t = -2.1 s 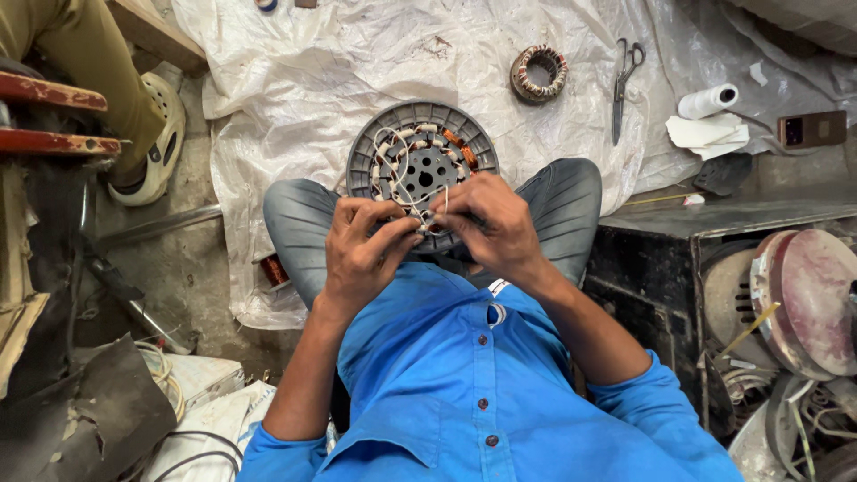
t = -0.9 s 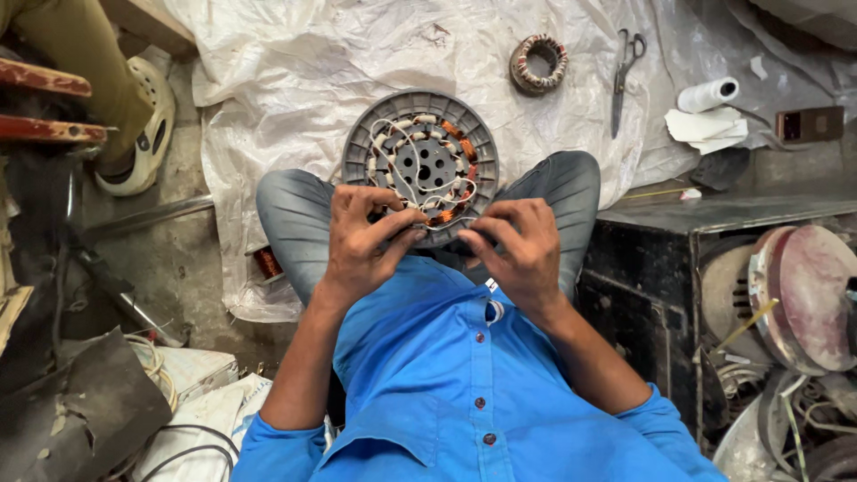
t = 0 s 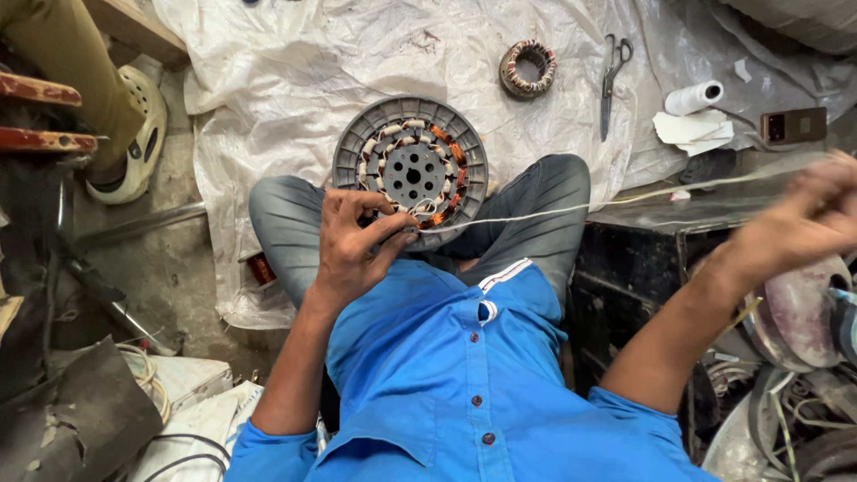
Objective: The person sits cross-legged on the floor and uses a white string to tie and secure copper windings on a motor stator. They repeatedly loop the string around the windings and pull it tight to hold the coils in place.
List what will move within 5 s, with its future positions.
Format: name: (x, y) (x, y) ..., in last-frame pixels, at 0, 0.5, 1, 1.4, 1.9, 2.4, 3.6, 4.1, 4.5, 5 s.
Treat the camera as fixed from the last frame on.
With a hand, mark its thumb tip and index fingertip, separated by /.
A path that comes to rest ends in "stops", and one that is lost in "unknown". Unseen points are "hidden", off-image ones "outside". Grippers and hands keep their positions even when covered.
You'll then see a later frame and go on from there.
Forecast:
white string: (549, 213) (475, 262) (461, 319) (459, 316) (456, 312) (465, 315) (528, 247) (461, 280) (443, 272) (416, 262)
copper-wound stator on round gray base: (412, 174) (412, 172) (413, 173) (414, 172) (428, 161) (419, 163) stops
left hand: (413, 238)/(412, 222) (413, 235)/(410, 220) (412, 235)/(407, 222) (413, 235)/(408, 221) (412, 224)/(411, 208) (409, 228)/(404, 212) (458, 293)/(453, 280) (454, 293)/(451, 286) (464, 301)/(452, 292) (465, 301)/(443, 305)
right hand: (817, 166)/(803, 166) (471, 276)/(465, 265) (484, 347)/(467, 301) (431, 265)/(419, 265) (426, 258)/(409, 249) (421, 272)/(391, 257) (657, 157)/(653, 138) (456, 308)/(452, 250) (460, 290)/(461, 278) (454, 275)/(458, 268)

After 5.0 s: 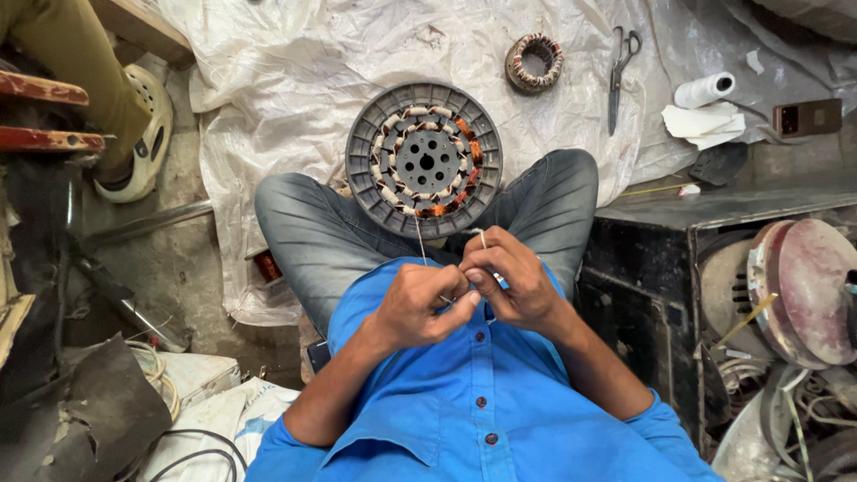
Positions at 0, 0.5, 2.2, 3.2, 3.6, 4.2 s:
white string: (426, 260) (434, 270) (575, 246) (453, 254) (445, 260) (452, 248)
left hand: (475, 298)/(453, 303) (466, 296)/(445, 294) (457, 281)/(457, 272) (430, 259)/(435, 255) (434, 260)/(438, 250) (463, 272)/(463, 251)
right hand: (464, 273)/(469, 266) (463, 285)/(467, 270) outside (491, 263)/(493, 239) (456, 262)/(453, 242) (480, 271)/(480, 258)

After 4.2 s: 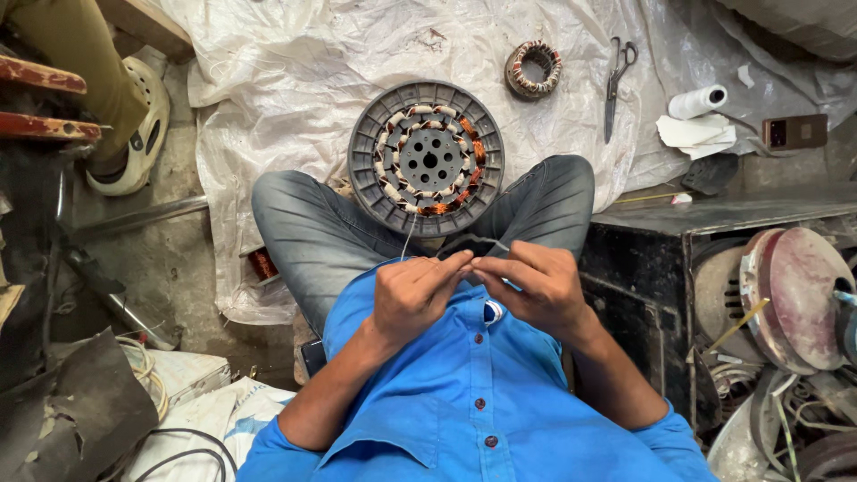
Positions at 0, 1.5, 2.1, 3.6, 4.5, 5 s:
white string: (455, 246) (415, 245) (409, 240) (373, 253) (412, 245) (375, 233)
left hand: (465, 271)/(467, 250) (432, 270)/(438, 264) (424, 263)/(424, 255) (416, 301)/(419, 295) (361, 286)/(410, 286) (404, 273)/(422, 290)
right hand: (482, 271)/(483, 257) (482, 183)/(490, 178) (455, 172)/(458, 170) (441, 265)/(444, 247) (688, 175)/(728, 159) (421, 251)/(413, 241)

